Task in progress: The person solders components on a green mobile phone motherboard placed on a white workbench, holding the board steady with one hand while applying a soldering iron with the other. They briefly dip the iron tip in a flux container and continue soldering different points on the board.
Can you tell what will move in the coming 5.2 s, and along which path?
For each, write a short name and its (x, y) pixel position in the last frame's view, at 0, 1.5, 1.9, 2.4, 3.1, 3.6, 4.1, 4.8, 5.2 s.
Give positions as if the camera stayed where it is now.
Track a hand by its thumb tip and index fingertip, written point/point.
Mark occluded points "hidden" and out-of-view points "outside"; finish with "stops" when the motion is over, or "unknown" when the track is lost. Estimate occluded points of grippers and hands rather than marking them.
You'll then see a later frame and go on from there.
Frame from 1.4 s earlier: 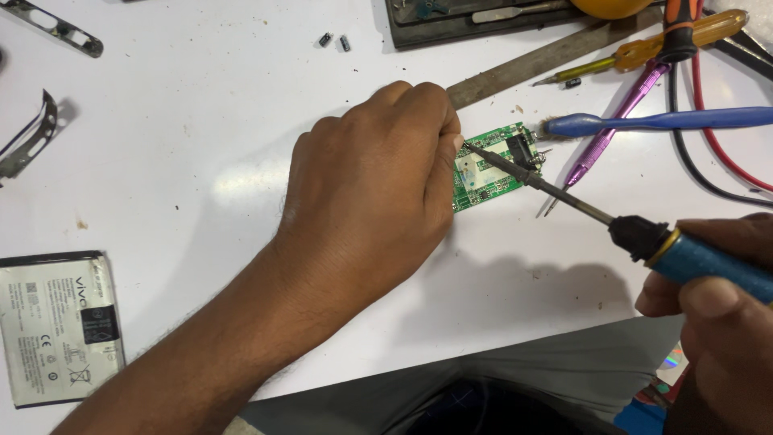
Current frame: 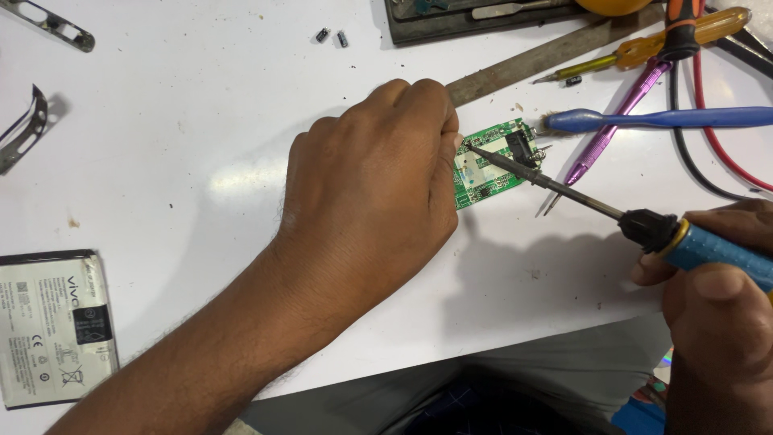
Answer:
soldering iron with blue and yellow handle: (647, 228) (635, 235) (633, 236) stops
left hand: (449, 133)/(435, 146) (430, 133)/(435, 133) (424, 138)/(435, 129) (419, 140)/(433, 132) (423, 140)/(435, 131) (423, 140)/(434, 131) (423, 139)/(434, 131) (429, 135)/(435, 131) (448, 132)/(433, 148)
right hand: (719, 252)/(683, 227) (682, 268)/(672, 228) (686, 264)/(678, 224) (681, 264)/(676, 222) (684, 261)/(679, 222) (681, 267)/(677, 225) (679, 266)/(681, 223) (674, 263)/(671, 230) (671, 260)/(673, 223)

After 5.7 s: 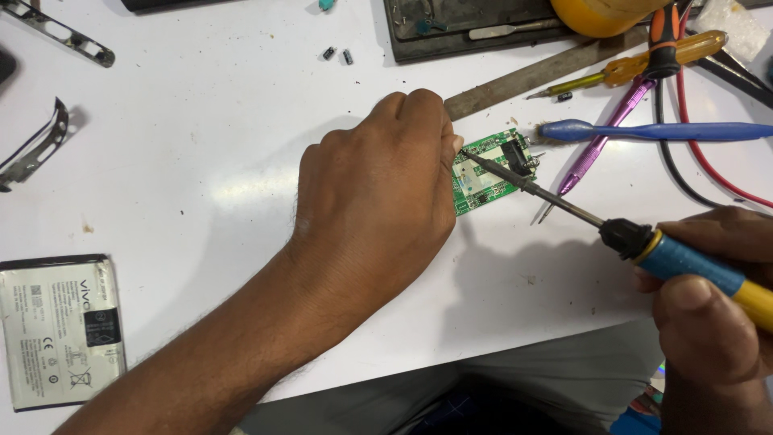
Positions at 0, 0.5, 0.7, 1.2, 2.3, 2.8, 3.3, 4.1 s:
soldering iron with blue and yellow handle: (626, 237) (621, 239) (619, 245) (623, 247) (638, 260) (615, 255) (632, 236) (622, 242)
left hand: (450, 140)/(430, 157) (453, 135)/(433, 158) (451, 133)/(431, 156) (450, 141)/(430, 154) (449, 144)/(430, 156) (451, 144)/(429, 158) (452, 136)/(428, 157) (435, 115)/(423, 114)
right hand: (683, 259)/(661, 223) (687, 268)/(674, 223) (670, 270)/(671, 231) (675, 270)/(666, 243) (661, 287)/(670, 269) (658, 282)/(675, 247) (666, 260)/(681, 241) (677, 273)/(666, 229)

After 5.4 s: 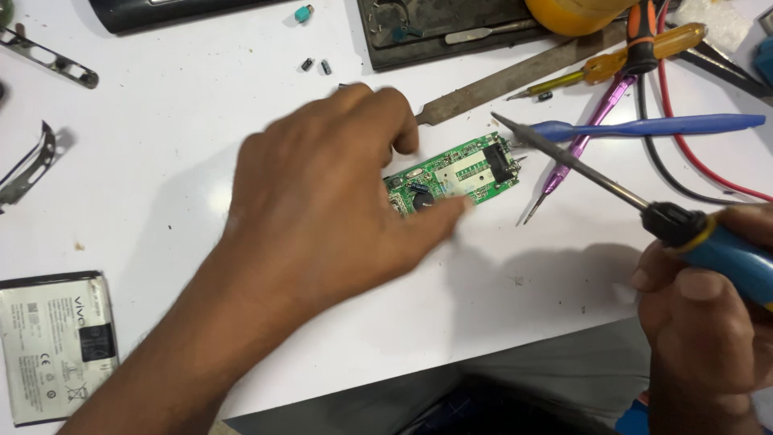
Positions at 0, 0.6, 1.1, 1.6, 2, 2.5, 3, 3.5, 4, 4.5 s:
green circuit board: (429, 191) (443, 202) stops
soldering iron with blue and yellow handle: (672, 225) (691, 287) (703, 281) (697, 281) (694, 282) (693, 282) (684, 275) stops
left hand: (438, 207)/(395, 163) (457, 231)/(416, 181) (463, 223)/(421, 182) stops
right hand: (705, 279)/(720, 225) (710, 295)/(667, 307) (726, 307)/(690, 310) (719, 314)/(693, 298) (709, 318)/(680, 302) (729, 333)/(699, 305) (724, 325)/(705, 283) (692, 319)/(672, 304) (687, 314)/(670, 302) (698, 318)/(681, 299)

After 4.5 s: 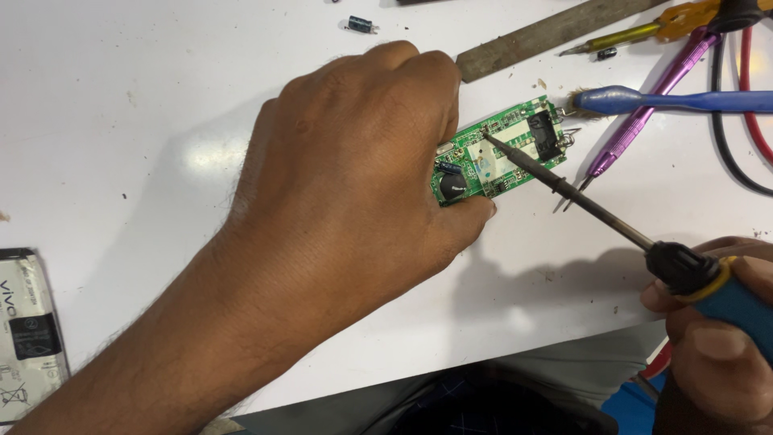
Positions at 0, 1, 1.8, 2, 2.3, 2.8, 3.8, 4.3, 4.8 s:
green circuit board: (455, 176) (453, 178) (448, 178) (450, 202) (445, 205) (465, 122) (457, 125) (460, 127) (463, 126)
soldering iron with blue and yellow handle: (682, 267) (685, 260) (766, 228) (767, 212) (761, 201) (755, 209) (723, 274) (702, 288) (707, 271)
left hand: (474, 208)/(429, 155) (475, 210)/(430, 157) (496, 197)/(430, 96) (459, 159)/(418, 81) (443, 154)/(436, 87) (403, 94)/(391, 4) (403, 164)/(367, 167) (409, 174)/(379, 150) (405, 171)/(372, 156)
right hand: (697, 309)/(678, 288) (714, 289)/(680, 272) outside/(732, 239) outside/(720, 241) outside/(724, 232) (771, 253)/(725, 213) (720, 296)/(701, 289) (716, 319)/(698, 290) (711, 304)/(691, 278)

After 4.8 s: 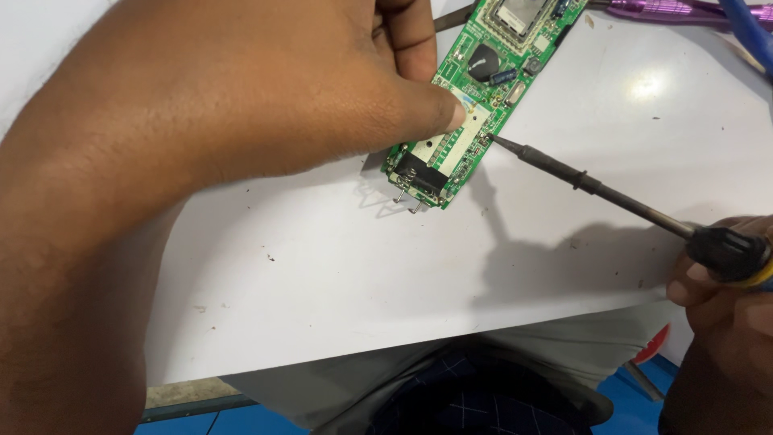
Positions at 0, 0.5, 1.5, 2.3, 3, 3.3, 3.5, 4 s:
green circuit board: (488, 75) (484, 72) (482, 72) (484, 68) (487, 110) stops
soldering iron with blue and yellow handle: (727, 251) (734, 218) (725, 219) (759, 197) (750, 228) (745, 222) (735, 213) (731, 182)
left hand: (420, 126)/(385, 109) (411, 121)/(394, 107) (402, 111)/(391, 88) (426, 116)/(401, 89) (409, 149)/(397, 112) (415, 144)/(401, 103) (414, 143)/(404, 102) (410, 139)/(405, 102)
right hand: (730, 285)/(709, 259) (727, 261)/(707, 239) (724, 252)/(702, 234) (739, 244)/(712, 229) (751, 245)/(723, 231) (747, 237)/(719, 227) (738, 225)/(713, 216) (723, 182)/(700, 180)

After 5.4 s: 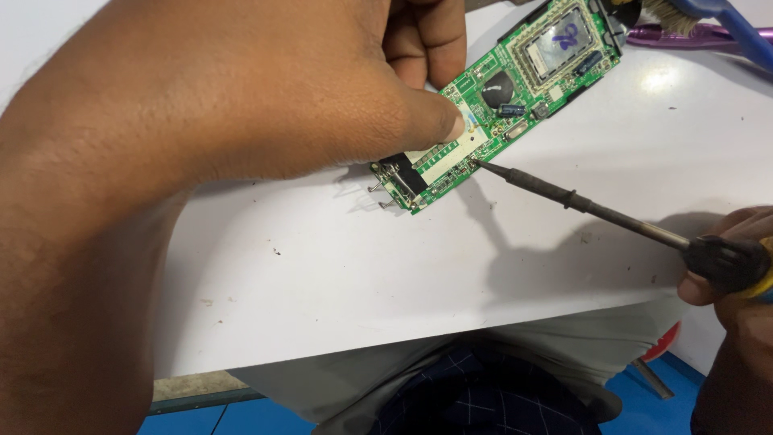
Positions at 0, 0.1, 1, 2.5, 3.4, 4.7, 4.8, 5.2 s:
green circuit board: (496, 101) (498, 100) (490, 112) (482, 119) stops
soldering iron with blue and yellow handle: (725, 262) (727, 262) (684, 260) (632, 240) (634, 241) (637, 241) (634, 243) (642, 241)
left hand: (419, 140)/(418, 95) (417, 141)/(418, 93) (425, 140)/(427, 109) (420, 147)/(420, 121) (423, 146)/(423, 112) (422, 148)/(418, 118) stops
right hand: (675, 278)/(679, 273) (676, 277)/(681, 274) (688, 291)/(693, 253) (669, 234)/(664, 251) (665, 223)/(653, 237) (682, 230)/(651, 267) (681, 232)/(651, 257) (675, 240)/(664, 227)

